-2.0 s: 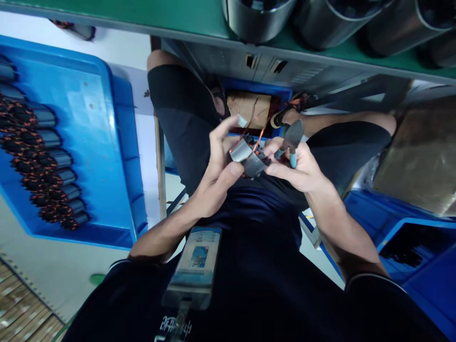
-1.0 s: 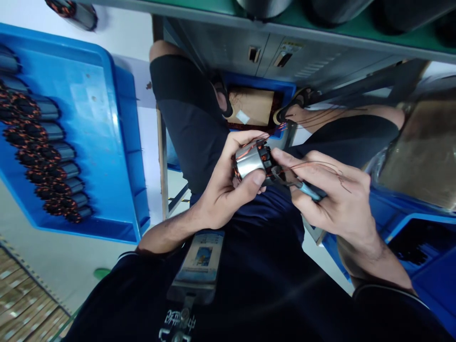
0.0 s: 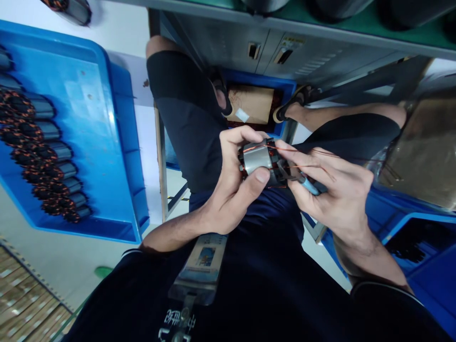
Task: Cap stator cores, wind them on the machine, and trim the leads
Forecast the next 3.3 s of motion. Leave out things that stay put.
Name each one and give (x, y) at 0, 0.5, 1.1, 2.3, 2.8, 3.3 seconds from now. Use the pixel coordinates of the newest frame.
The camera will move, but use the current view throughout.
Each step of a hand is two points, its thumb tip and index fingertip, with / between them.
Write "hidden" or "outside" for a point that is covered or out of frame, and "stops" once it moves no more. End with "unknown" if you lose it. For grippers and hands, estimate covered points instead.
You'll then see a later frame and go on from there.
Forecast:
copper-wound stator with leads: (261, 161) (259, 155) (264, 160) (179, 157) (24, 84) (9, 84)
blue-handled wire cutters: (301, 178) (298, 167) (294, 169) (240, 172) (239, 170) (138, 162)
left hand: (265, 182)/(265, 142) (261, 165)/(253, 140) (263, 156)/(257, 155) (183, 189)/(165, 170) (27, 79)/(35, 88) (39, 94)/(17, 83)
right hand: (288, 174)/(271, 149) (289, 168)/(272, 141) (289, 173)/(271, 136) (217, 188)/(211, 176) (222, 183)/(225, 165) (151, 183)/(115, 144)

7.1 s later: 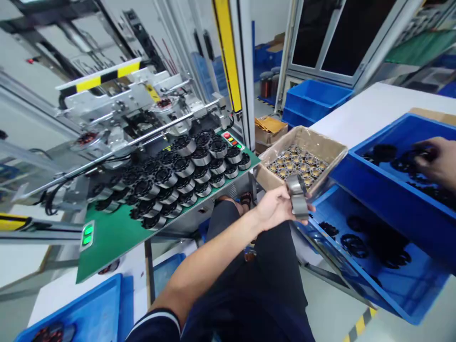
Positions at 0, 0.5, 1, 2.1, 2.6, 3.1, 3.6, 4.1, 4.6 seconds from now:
steel stator core: (295, 185) (223, 235) (209, 237) (210, 234) (206, 232) (202, 231) (198, 230) (188, 230) (186, 232)
steel stator core: (300, 205) (223, 270) (206, 265) (207, 257) (207, 255) (206, 253) (206, 252) (205, 246) (203, 247)
black plastic end cap: hidden (236, 235) (217, 237) (218, 234) (220, 233) (221, 238) (208, 230) (197, 229) (196, 231)
black plastic end cap: hidden (243, 265) (227, 263) (227, 255) (230, 256) (229, 258) (240, 247) (216, 242) (216, 246)
left hand: (300, 194)/(308, 193) (218, 248)/(232, 216) (203, 246)/(220, 228) (203, 241)/(217, 216) unknown

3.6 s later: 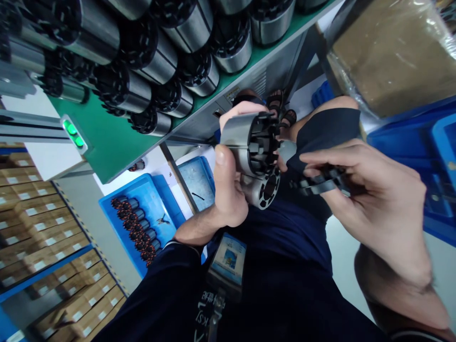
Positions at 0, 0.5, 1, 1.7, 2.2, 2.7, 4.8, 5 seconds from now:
steel stator core: (239, 143) (215, 141) (211, 145) (229, 145) (279, 157) (293, 200) hidden (289, 195)
steel stator core: (261, 187) (257, 174) (253, 176) (258, 180) (312, 187) (295, 171) hidden (292, 155)
black plastic end cap: (264, 144) (235, 139) (232, 143) (251, 143) (265, 151) hidden hidden hidden
black plastic end cap: (324, 181) (281, 171) (274, 175) (273, 179) (315, 171) hidden hidden (277, 153)
black pronged plastic end cap: hidden hidden hidden hidden hidden hidden (332, 173) (314, 174)
black pronged plastic end cap: hidden hidden hidden hidden hidden hidden (382, 212) (410, 192)
left hand: (194, 136)/(264, 110) (159, 158)/(234, 68) (157, 179)/(258, 94) (184, 136)/(263, 100) (276, 173)/(259, 130) (290, 158)/(311, 169) unknown
right hand: (308, 177)/(301, 161) (258, 200)/(275, 145) (259, 201)/(288, 157) (263, 203)/(277, 160) (314, 205)/(300, 165) (432, 160)/(409, 143) (332, 201)/(360, 193) (407, 200)/(412, 167)

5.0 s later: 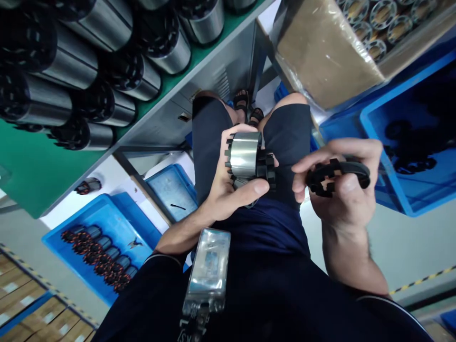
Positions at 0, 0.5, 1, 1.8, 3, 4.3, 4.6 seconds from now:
steel stator core: (247, 195) (242, 190) (244, 190) (241, 198) (244, 174) hidden (232, 194)
steel stator core: (244, 155) (235, 147) (239, 153) (243, 164) (230, 127) hidden (185, 151)
black plastic end cap: (229, 155) (220, 144) (223, 152) (225, 161) (214, 126) hidden (164, 144)
black pronged plastic end cap: (266, 171) (256, 156) (261, 156) (266, 169) (245, 120) hidden (212, 147)
black pronged plastic end cap: (338, 177) (296, 176) (295, 174) (304, 190) (293, 171) (261, 187) (252, 197)
left hand: (269, 181)/(265, 147) (221, 161)/(241, 140) (226, 167)/(245, 141) (229, 183)/(249, 133) (211, 111)/(257, 138) unknown
right hand: (336, 184)/(336, 154) (253, 187)/(251, 145) (230, 195)/(238, 134) (257, 199)/(279, 160) (279, 191)/(281, 144) (242, 208)/(267, 175) (239, 215)/(254, 183)

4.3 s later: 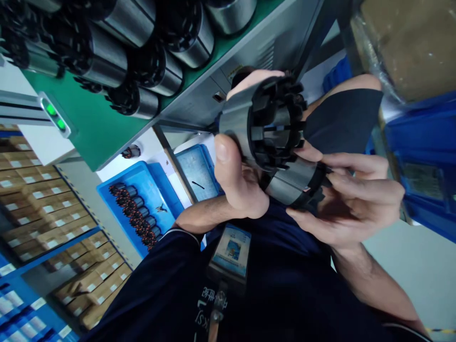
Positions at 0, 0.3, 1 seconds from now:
steel stator core: hidden (280, 189) (227, 244)
steel stator core: hidden (237, 128) (194, 192)
black pronged plastic end cap: hidden (270, 129) (215, 190)
black pronged plastic end cap: (313, 188) (301, 197) (245, 248)
right hand: (278, 205)/(335, 176) (275, 212)/(315, 182) (251, 266)/(255, 216)

